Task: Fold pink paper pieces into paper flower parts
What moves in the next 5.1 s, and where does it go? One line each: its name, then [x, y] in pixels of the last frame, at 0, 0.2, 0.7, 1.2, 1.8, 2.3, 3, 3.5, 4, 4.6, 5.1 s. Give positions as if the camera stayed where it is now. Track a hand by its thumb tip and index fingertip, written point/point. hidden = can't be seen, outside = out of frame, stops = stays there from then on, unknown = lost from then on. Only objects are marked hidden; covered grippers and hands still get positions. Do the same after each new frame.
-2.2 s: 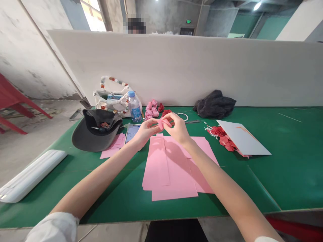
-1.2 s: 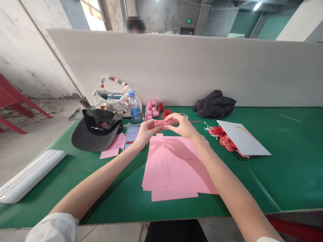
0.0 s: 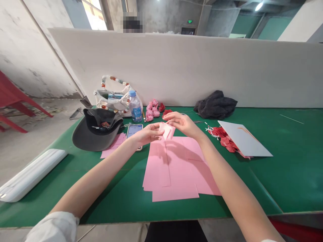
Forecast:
pink paper strip: [167, 130] [165, 124] [166, 125] [169, 128] [170, 129] [170, 127] [166, 123] [166, 122] [166, 122] [166, 123] [170, 129]
left hand: [165, 132]/[166, 128] [163, 125]/[162, 122] [166, 128]/[164, 126] [166, 127]/[168, 128] [167, 128]/[168, 127] [168, 127]/[167, 126] [163, 123]/[162, 118] [163, 123]/[161, 121] [163, 123]/[160, 123] [162, 123]/[160, 123] [167, 128]/[165, 127]
right hand: [169, 124]/[165, 122] [170, 122]/[165, 121] [171, 124]/[166, 124] [173, 125]/[172, 126] [173, 126]/[172, 126] [174, 126]/[172, 126] [169, 125]/[168, 118] [169, 122]/[170, 120] [169, 122]/[169, 119] [172, 122]/[168, 116] [168, 126]/[166, 126]

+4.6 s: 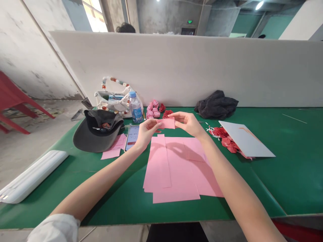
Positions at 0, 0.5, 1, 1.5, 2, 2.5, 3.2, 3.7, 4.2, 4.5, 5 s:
pink paper strip: [166, 124] [171, 129] [171, 129] [171, 128] [168, 125] [167, 125] [163, 128] [163, 128] [162, 129] [162, 129] [167, 134]
left hand: [163, 124]/[161, 124] [168, 129]/[166, 128] [168, 129]/[166, 128] [167, 128]/[163, 128] [165, 125]/[161, 127] [164, 125]/[161, 127] [161, 127]/[158, 129] [158, 125]/[156, 129] [158, 126]/[155, 132] [157, 125]/[153, 131] [161, 124]/[165, 134]
right hand: [172, 123]/[168, 117] [168, 126]/[167, 127] [166, 126]/[167, 126] [168, 122]/[168, 126] [170, 123]/[171, 122] [170, 122]/[171, 124] [165, 125]/[168, 128] [167, 123]/[169, 128] [168, 125]/[168, 131] stops

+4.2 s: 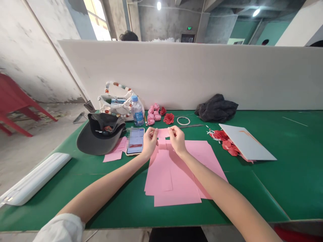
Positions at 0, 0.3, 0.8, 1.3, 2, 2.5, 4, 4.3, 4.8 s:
pink paper strip: [164, 132] [163, 132] [168, 136] [168, 138] [182, 154] [187, 155] [179, 158] [182, 157] [186, 162]
left hand: [159, 129]/[156, 135] [159, 128]/[154, 134] [162, 127]/[166, 136] [168, 140]/[171, 132] [174, 155]/[176, 156] [174, 161]/[180, 160] [184, 157]/[178, 155] [183, 155]/[180, 155] [170, 163]/[179, 170]
right hand: [169, 128]/[170, 134] [169, 128]/[169, 134] [170, 128]/[169, 132] [170, 134]/[171, 136] [188, 149]/[190, 147] [193, 151]/[193, 147] [186, 153]/[182, 154] [185, 157]/[186, 158] [192, 159]/[193, 158]

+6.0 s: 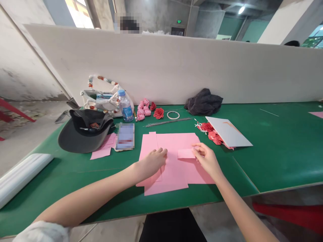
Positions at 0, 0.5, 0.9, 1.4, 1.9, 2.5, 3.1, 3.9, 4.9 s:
pink paper strip: [156, 175] [156, 175] [156, 175] [156, 175] [155, 158] [155, 135] [153, 137] [152, 123] [153, 121]
left hand: [157, 160]/[162, 163] [166, 164]/[165, 151] [167, 154]/[165, 143] [155, 148]/[155, 132] [155, 149]/[154, 129] [158, 134]/[158, 136] [155, 131]/[155, 131] [144, 120]/[150, 122] [151, 124]/[154, 121]
right hand: [192, 150]/[191, 148] [189, 145]/[189, 143] [173, 149]/[172, 148] [178, 140]/[178, 139] [153, 140]/[155, 136] [159, 122]/[160, 120] [151, 131]/[153, 127] [163, 115]/[167, 115] [157, 118]/[161, 117]

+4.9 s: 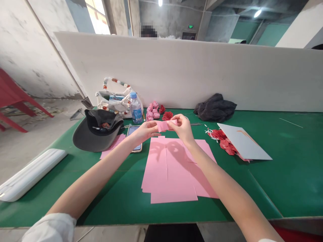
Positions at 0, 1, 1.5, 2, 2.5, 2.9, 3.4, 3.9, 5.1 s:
left hand: [162, 128]/[164, 125] [163, 126]/[160, 128] [161, 124]/[158, 125] [162, 124]/[158, 122] [163, 125]/[160, 124] [164, 126]/[164, 124] [164, 125]/[164, 124] [162, 125]/[162, 124] [158, 124]/[156, 127]
right hand: [168, 122]/[172, 121] [166, 121]/[168, 121] [165, 124]/[170, 120] [168, 121]/[169, 118] [168, 124]/[170, 125] [169, 124]/[169, 126] [169, 125]/[168, 127] [168, 125]/[169, 121] [166, 122]/[171, 126]

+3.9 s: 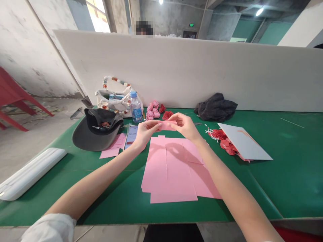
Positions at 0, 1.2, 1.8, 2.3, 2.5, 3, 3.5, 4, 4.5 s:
pink paper strip: [166, 126] [161, 127] [162, 126] [164, 125] [165, 134] [170, 143] [171, 147] [176, 153] [178, 154]
left hand: [162, 124]/[162, 124] [158, 123]/[156, 127] [158, 124]/[155, 128] [159, 123]/[157, 129] [160, 123]/[163, 131] [168, 137]/[172, 139] [165, 148]/[163, 140] [167, 159]/[171, 159] [168, 161]/[172, 159]
right hand: [168, 124]/[169, 121] [166, 122]/[171, 126] [168, 123]/[170, 126] [171, 122]/[173, 122] [171, 128]/[170, 127] [172, 136]/[169, 138] [176, 142]/[175, 143] [182, 150]/[181, 149] [185, 150]/[181, 149]

